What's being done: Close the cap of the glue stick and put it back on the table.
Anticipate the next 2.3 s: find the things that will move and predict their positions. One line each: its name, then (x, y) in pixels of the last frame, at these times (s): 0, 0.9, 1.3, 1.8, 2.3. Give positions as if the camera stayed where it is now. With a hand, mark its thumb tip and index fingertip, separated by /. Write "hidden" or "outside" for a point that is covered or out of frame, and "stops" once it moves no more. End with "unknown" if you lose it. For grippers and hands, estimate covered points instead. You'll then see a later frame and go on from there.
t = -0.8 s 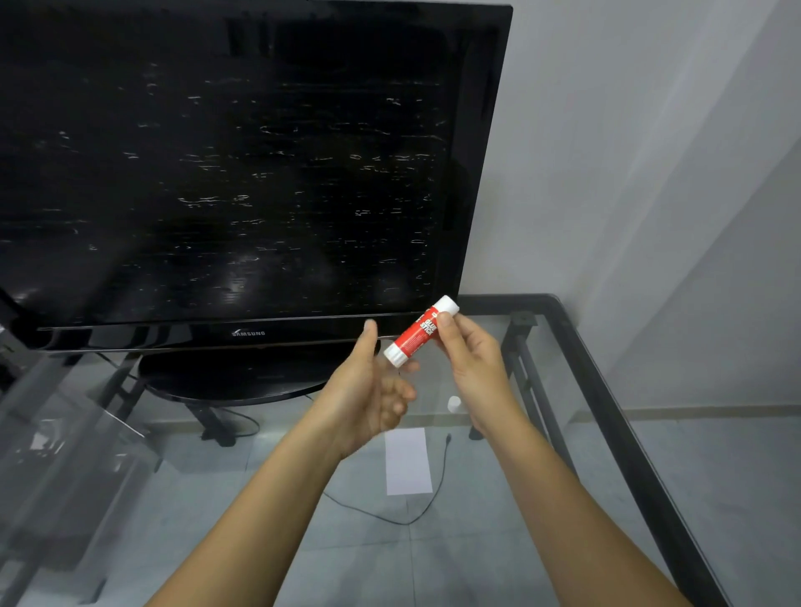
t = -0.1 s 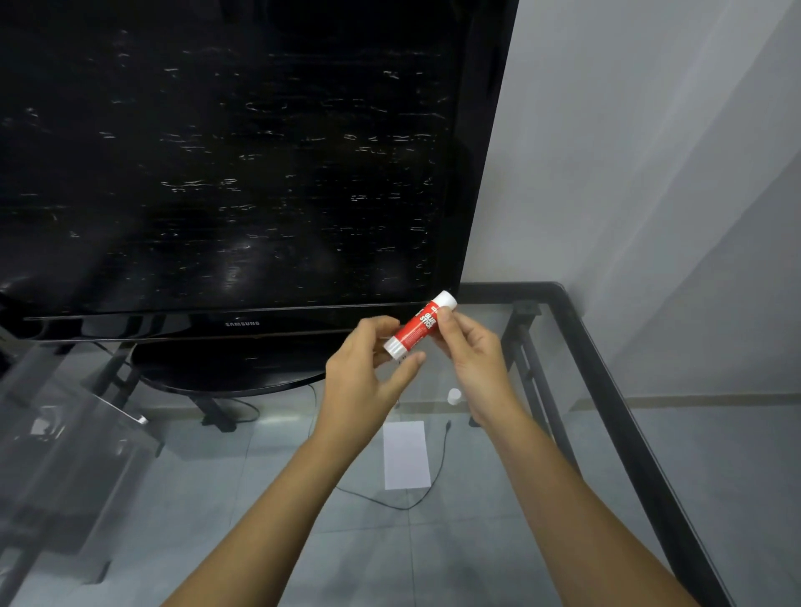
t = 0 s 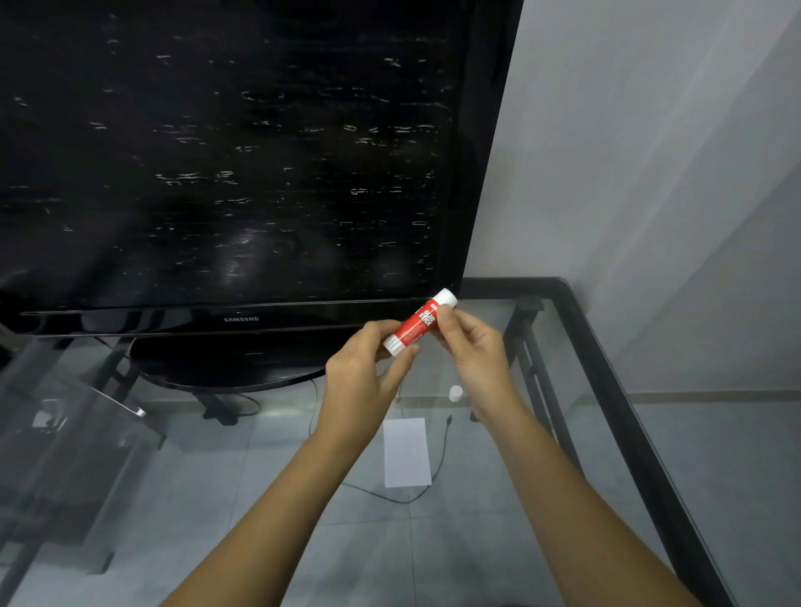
red and white glue stick: (419, 322) (399, 326) (408, 327) (412, 338) (414, 334)
small white glue stick cap: (457, 393) (459, 398) (444, 326) (444, 323) (442, 318)
left hand: (418, 350)/(404, 326) (395, 343)/(383, 329) (401, 346)/(392, 328) (402, 357)/(397, 334) (410, 354)/(401, 337)
right hand: (435, 314)/(422, 313) (461, 399)/(455, 389) (443, 326)/(442, 313) (448, 327)/(445, 308) (439, 327)/(441, 310)

